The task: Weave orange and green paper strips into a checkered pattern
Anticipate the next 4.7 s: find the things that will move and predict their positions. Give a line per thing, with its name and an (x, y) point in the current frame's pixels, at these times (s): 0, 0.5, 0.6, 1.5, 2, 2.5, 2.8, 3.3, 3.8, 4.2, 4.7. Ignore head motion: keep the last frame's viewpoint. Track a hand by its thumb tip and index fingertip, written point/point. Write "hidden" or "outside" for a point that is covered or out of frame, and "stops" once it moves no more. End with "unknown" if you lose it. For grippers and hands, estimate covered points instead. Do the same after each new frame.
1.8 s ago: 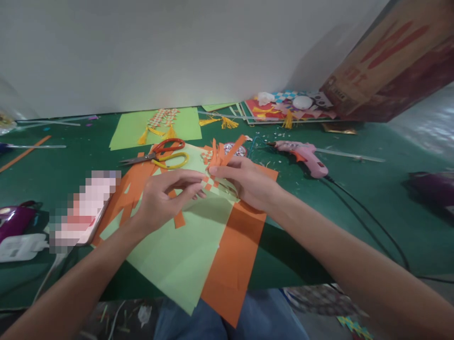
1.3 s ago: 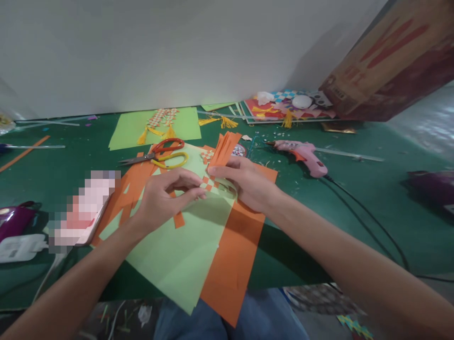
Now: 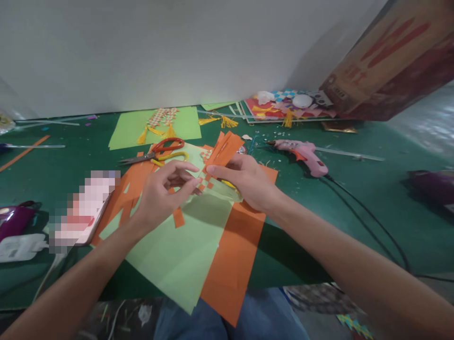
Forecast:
orange and green woven paper strips: (210, 175) (210, 175) (210, 175) (208, 173) (205, 173) (203, 171) (202, 170) (201, 176) (193, 168) (200, 174) (200, 176)
left hand: (199, 181)/(198, 174) (200, 179)/(201, 173) (200, 179)/(201, 173) (202, 181)/(202, 164) (199, 180)/(198, 159) (198, 179)/(197, 156) (200, 177)/(194, 149) (199, 173)/(197, 157) (187, 166)/(182, 150) (193, 174)/(190, 155) (195, 174)/(190, 155)
right hand: (203, 167)/(217, 176) (204, 167)/(219, 177) (204, 167)/(225, 177) (202, 168)/(231, 177) (200, 181)/(220, 188) (202, 177)/(213, 188) (205, 175)/(208, 183) (220, 162)/(206, 150) (200, 170)/(208, 188) (195, 180)/(206, 189) (197, 180)/(204, 191)

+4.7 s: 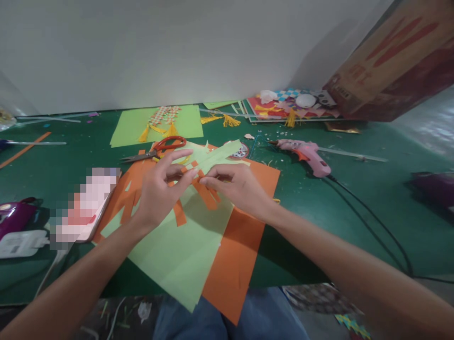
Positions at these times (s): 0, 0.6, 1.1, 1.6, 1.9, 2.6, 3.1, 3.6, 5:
left hand: (197, 172)/(193, 152) (196, 171)/(193, 153) (196, 173)/(195, 159) (197, 176)/(204, 164) (198, 175)/(202, 164) (195, 173)/(198, 160) (195, 174)/(198, 159) (197, 178)/(197, 171) (199, 176)/(201, 168)
right hand: (199, 178)/(206, 189) (197, 181)/(205, 192) (204, 182)/(213, 189) (206, 186)/(212, 192) (204, 184)/(224, 192) (199, 184)/(223, 196) (199, 186)/(205, 201) (206, 183)/(209, 197) (204, 184)/(210, 200)

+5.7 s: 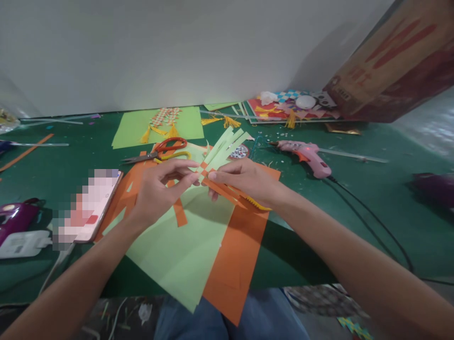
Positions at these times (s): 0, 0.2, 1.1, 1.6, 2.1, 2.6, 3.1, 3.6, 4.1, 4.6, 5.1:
left hand: (197, 175)/(199, 166) (198, 176)/(200, 163) (201, 178)/(202, 163) (203, 180)/(204, 163) (205, 181)/(206, 167) (202, 178)/(202, 188) (204, 180)/(204, 187) (202, 179)/(200, 186) (206, 181)/(202, 192) (204, 179)/(198, 191) (204, 179)/(192, 193)
right hand: (206, 175)/(211, 197) (205, 176)/(211, 198) (202, 185)/(214, 204) (205, 173)/(211, 179) (205, 174)/(208, 177) (204, 177)/(209, 182) (203, 174)/(213, 183) (206, 176)/(219, 184) (206, 175)/(219, 184) (205, 183)/(215, 192) (204, 183)/(216, 194)

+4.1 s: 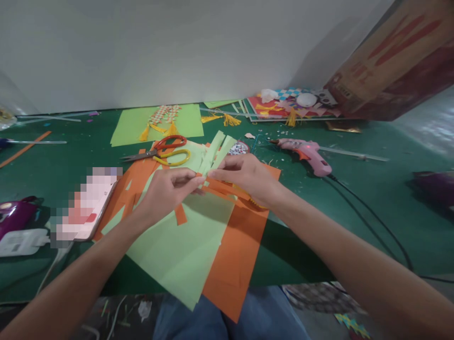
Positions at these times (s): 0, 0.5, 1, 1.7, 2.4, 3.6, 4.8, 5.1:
left hand: (205, 179)/(201, 190) (204, 177)/(197, 189) (203, 177)/(191, 191) (199, 173)/(179, 186) (199, 175)/(188, 188) (198, 172)/(197, 186) (205, 184)/(206, 166) (204, 181)/(205, 169)
right hand: (205, 173)/(218, 182) (204, 181)/(214, 190) (204, 180)/(216, 192) (206, 180)/(211, 187) (204, 183)/(214, 191) (202, 188)/(212, 193) (210, 185)/(218, 187) (210, 185)/(220, 188)

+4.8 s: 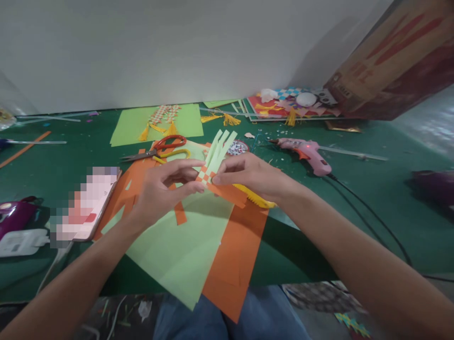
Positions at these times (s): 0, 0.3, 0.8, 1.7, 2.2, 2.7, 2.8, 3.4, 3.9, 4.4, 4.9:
orange and green woven paper strips: (210, 175) (210, 176) (208, 178) (206, 185) (201, 170) (200, 167) (201, 167) (206, 172) stops
left hand: (205, 183)/(206, 165) (204, 181)/(205, 168) (199, 175)/(200, 157) (194, 162)/(200, 187) (199, 167)/(196, 184) (195, 167)/(190, 188) (196, 168)/(190, 190) (199, 175)/(187, 192) (201, 176)/(193, 189) (198, 173)/(194, 187) (195, 171)/(194, 185)
right hand: (210, 185)/(218, 187) (210, 185)/(220, 188) (206, 189)/(214, 191) (211, 173)/(210, 182) (217, 159)/(212, 140) (205, 175)/(206, 174) (204, 174)/(210, 173) (204, 172)/(209, 174) (203, 170)/(214, 181) (205, 165)/(212, 180) (205, 164)/(214, 180)

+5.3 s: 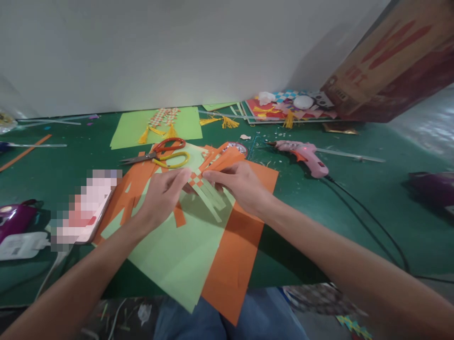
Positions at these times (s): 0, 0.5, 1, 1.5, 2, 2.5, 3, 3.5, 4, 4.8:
orange and green woven paper strips: (203, 178) (203, 178) (203, 178) (204, 177) (205, 177) (205, 177) (205, 177) (203, 180) (208, 167) (195, 209)
left hand: (190, 169)/(190, 192) (196, 176)/(193, 190) (195, 175)/(193, 189) (200, 178)/(197, 194) (203, 183)/(200, 197) (205, 186)/(201, 200) (206, 182)/(201, 203) (203, 180)/(195, 197) (185, 169)/(188, 185) (170, 164)/(181, 164)
right hand: (199, 174)/(214, 187) (198, 175)/(214, 186) (199, 175)/(217, 187) (200, 176)/(227, 185) (201, 174)/(225, 184) (202, 173)/(220, 184) (200, 176)/(223, 185) (198, 179)/(214, 185) (203, 165)/(223, 175) (197, 211)/(211, 207)

